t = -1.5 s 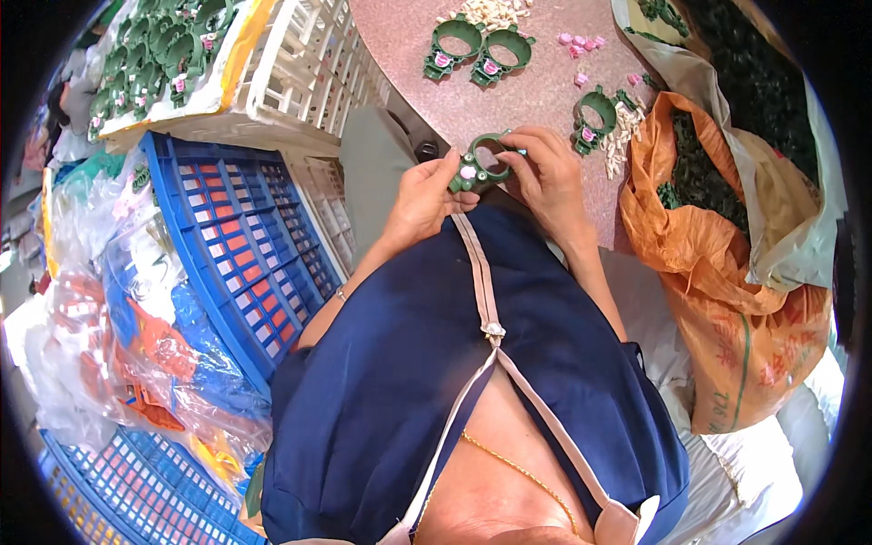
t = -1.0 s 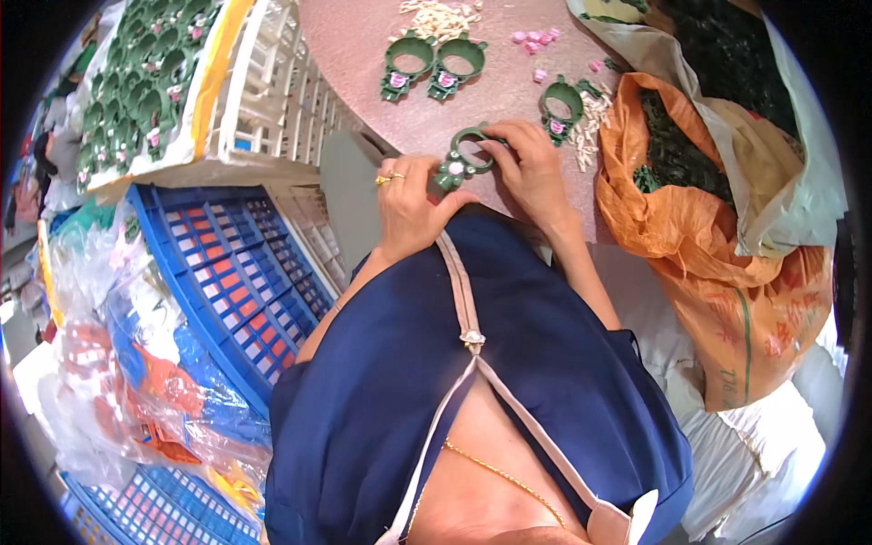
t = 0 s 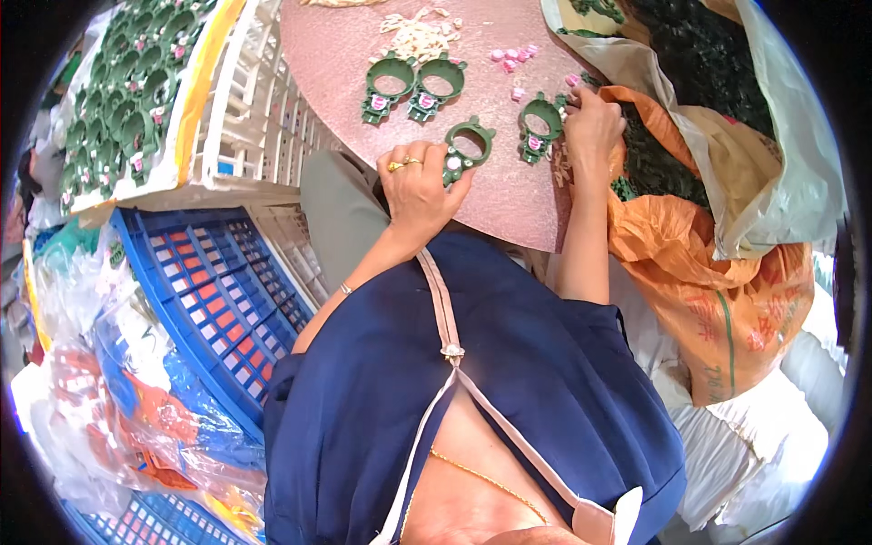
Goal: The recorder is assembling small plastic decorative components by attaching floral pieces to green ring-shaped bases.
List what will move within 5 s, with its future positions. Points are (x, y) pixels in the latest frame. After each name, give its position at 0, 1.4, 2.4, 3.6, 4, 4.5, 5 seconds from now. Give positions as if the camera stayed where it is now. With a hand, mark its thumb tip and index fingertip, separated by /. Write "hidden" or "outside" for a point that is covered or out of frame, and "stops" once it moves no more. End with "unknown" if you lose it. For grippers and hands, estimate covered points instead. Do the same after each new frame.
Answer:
small green plastic cap: (586, 80) (472, 160) hidden (496, 89) (385, 170) hidden hidden
left hand: (466, 170)/(446, 150) (468, 173)/(449, 155) (466, 171)/(445, 150) (475, 177)/(430, 131) (384, 129)/(396, 122) (108, 265)/(88, 261) (420, 165)/(404, 139)
right hand: (576, 105)/(575, 89) (480, 154)/(479, 152) (567, 18)/(564, 11) (496, 85)/(487, 82) (566, 30)/(556, 19) (583, 29)/(592, 29) (588, 42)/(596, 36)

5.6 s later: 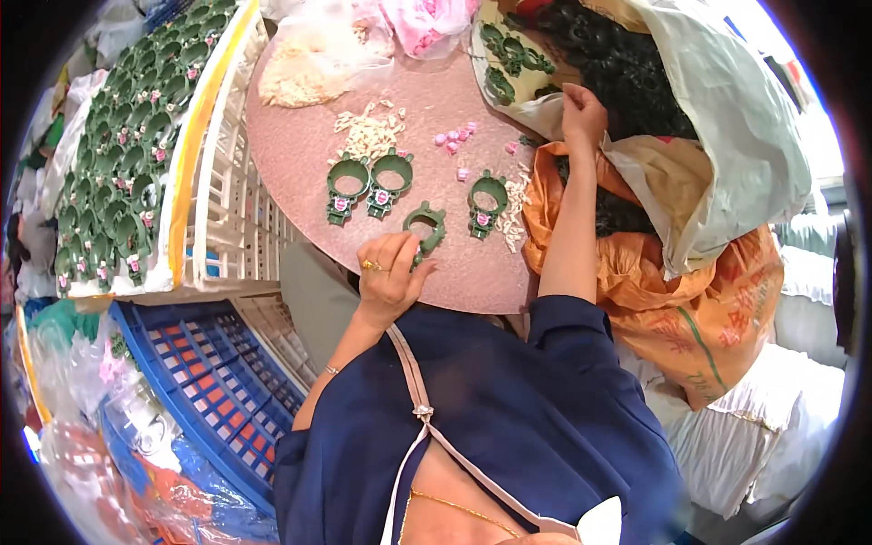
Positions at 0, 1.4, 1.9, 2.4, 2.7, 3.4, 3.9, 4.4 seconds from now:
green ring base with pink flower: (424, 232) (419, 233) (422, 231) (421, 232) (424, 220) (117, 246) hidden hidden
small green plastic cap: (549, 91) (447, 201) (428, 223) (428, 226) hidden hidden hidden hidden
left hand: (431, 264)/(418, 238) (427, 247)/(402, 216) (430, 246)/(405, 220) (427, 249)/(405, 219) (421, 241)/(398, 209) (105, 266)/(120, 272) (167, 252)/(155, 259) (360, 211)/(329, 200)
right hand: (562, 92)/(561, 85) (452, 200)/(456, 193) (423, 213)/(426, 205) (416, 212)/(426, 198) (463, 192)/(460, 178) (458, 257)/(456, 249) (459, 250)/(458, 243) (482, 246)/(481, 236)

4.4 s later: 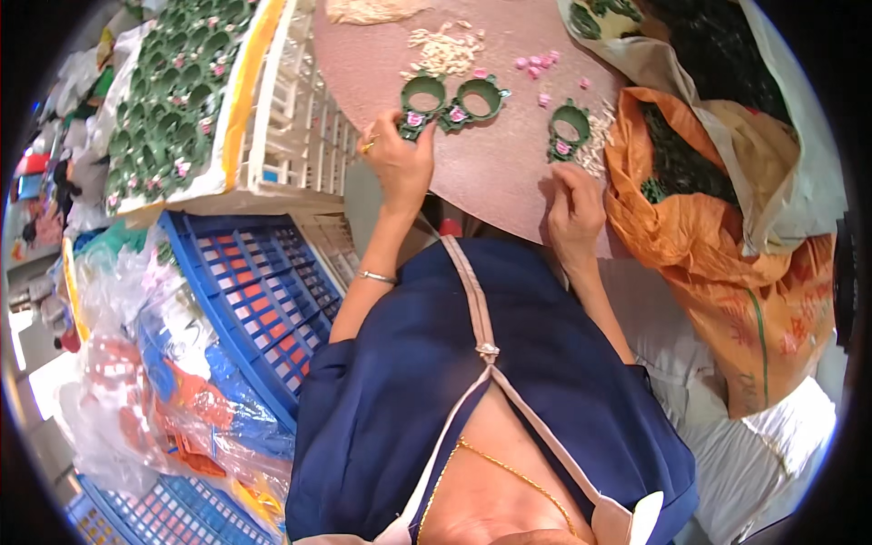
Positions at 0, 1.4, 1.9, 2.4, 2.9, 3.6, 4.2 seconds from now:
green ring base with pink flower: (420, 105) (511, 153) stops
left hand: (434, 127)/(401, 113) (503, 182)/(488, 151) (497, 182)/(492, 152) (499, 185)/(494, 156) (512, 184)/(491, 157) (511, 181)/(490, 155) (509, 182)/(489, 150)
right hand: (560, 179)/(560, 167) (527, 176)/(524, 164) (524, 174)/(519, 148) (515, 173)/(520, 160) (525, 86)/(523, 80) (492, 60)/(496, 56) (452, 78)/(458, 72)

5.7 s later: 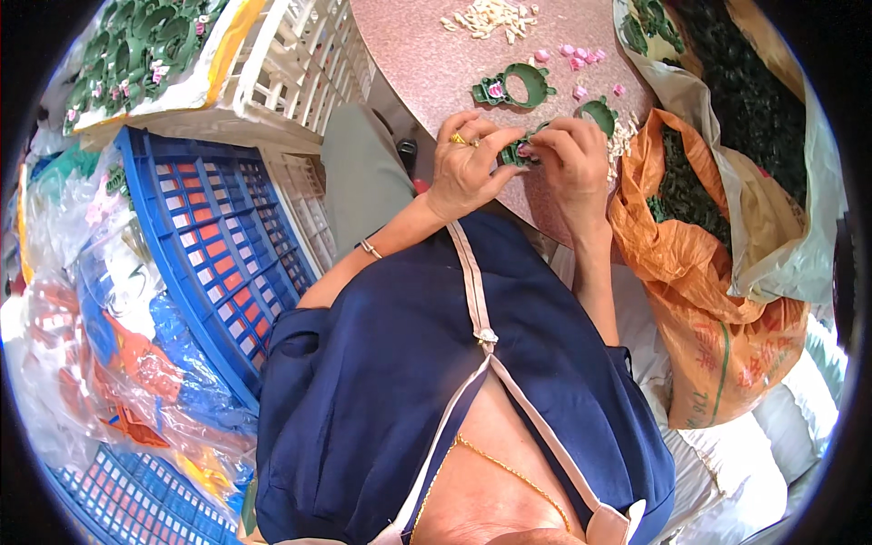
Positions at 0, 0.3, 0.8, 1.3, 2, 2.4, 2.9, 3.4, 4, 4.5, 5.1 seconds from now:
green ring base with pink flower: (529, 147) (534, 145) (533, 142) (534, 143) (532, 155) (531, 151) (516, 169) (495, 173) (468, 122) (486, 125) (526, 157)
single cream plastic peg: hidden hidden hidden hidden hidden hidden hidden hidden (484, 167) (545, 159) (524, 151)
left hand: (517, 168)/(521, 133) (516, 167)/(521, 132) (521, 167)/(518, 133) (511, 165)/(517, 142) (519, 165)/(514, 135) (514, 169)/(514, 136) (502, 186)/(508, 163) (466, 158)/(478, 174) (435, 145)/(437, 120) (466, 155)/(454, 113) (510, 179)/(510, 143)
right hand: (541, 148)/(541, 138) (542, 148)/(549, 137) (555, 139)/(561, 132) (541, 159)/(544, 151) (546, 161)/(544, 151) (587, 143)/(587, 128) (550, 163)/(546, 151) (531, 174)/(538, 157) (524, 166)/(530, 150) (531, 163)/(545, 153) (536, 160)/(533, 148)

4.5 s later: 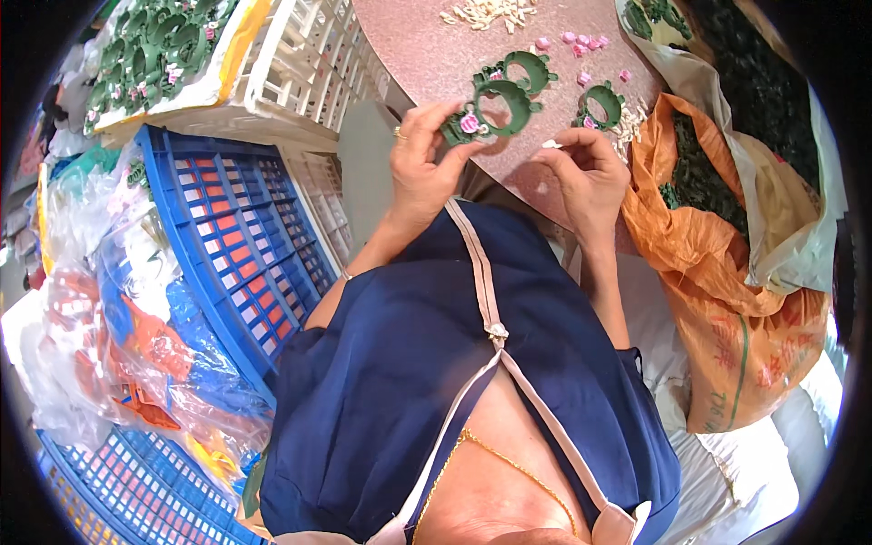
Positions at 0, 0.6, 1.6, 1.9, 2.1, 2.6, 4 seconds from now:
green ring base with pink flower: (490, 113) (530, 142) (520, 143) (527, 148) (513, 144) (493, 167) (528, 143)
green ring base with pink flower: (597, 109) (597, 109) (597, 109) (597, 109) (597, 109) (597, 109) (596, 91)
single cream plastic peg: (550, 144) (527, 137) hidden hidden hidden hidden hidden
left hand: (473, 144)/(457, 102) (516, 166)/(512, 129) (504, 165)/(507, 135) (507, 178)/(519, 151) (486, 148)/(489, 144) (460, 156)/(478, 174) (525, 165)/(515, 133)
right hand: (536, 149)/(550, 139) (541, 146)/(536, 133) (558, 140)/(563, 117) (552, 143)/(556, 120) (554, 143)/(563, 118) (518, 164)/(526, 137) (580, 126)/(594, 116)

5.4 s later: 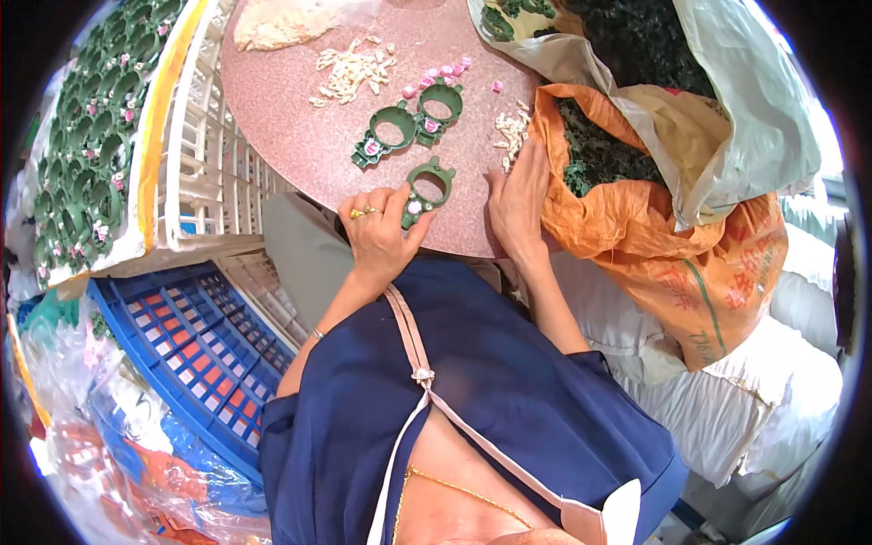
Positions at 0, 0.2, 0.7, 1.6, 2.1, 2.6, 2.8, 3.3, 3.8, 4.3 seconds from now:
small pile of cream plastic pegs: (512, 134) (508, 122) (487, 130) (493, 90) stops
bunch of small green plastic pieces: hidden hidden hidden hidden hidden (557, 157) (557, 157) (557, 157) (547, 183) (547, 190)
left hand: (426, 215)/(407, 187) (426, 217)/(406, 189) (426, 216)/(407, 187) (424, 216)/(407, 188) (426, 219)/(407, 188) (427, 221)/(411, 190) (427, 222)/(406, 189) (539, 164)/(543, 141) (593, 168)/(594, 152) (550, 182)/(557, 165)
right hand: (487, 169)/(528, 139) (487, 150)/(518, 129) (455, 170)/(505, 136) (465, 92)/(509, 78) (548, 84)/(563, 81) (587, 125)/(591, 97) (618, 123)/(613, 105) (664, 131)/(656, 116) (680, 131)/(677, 117) (675, 131)/(676, 118)

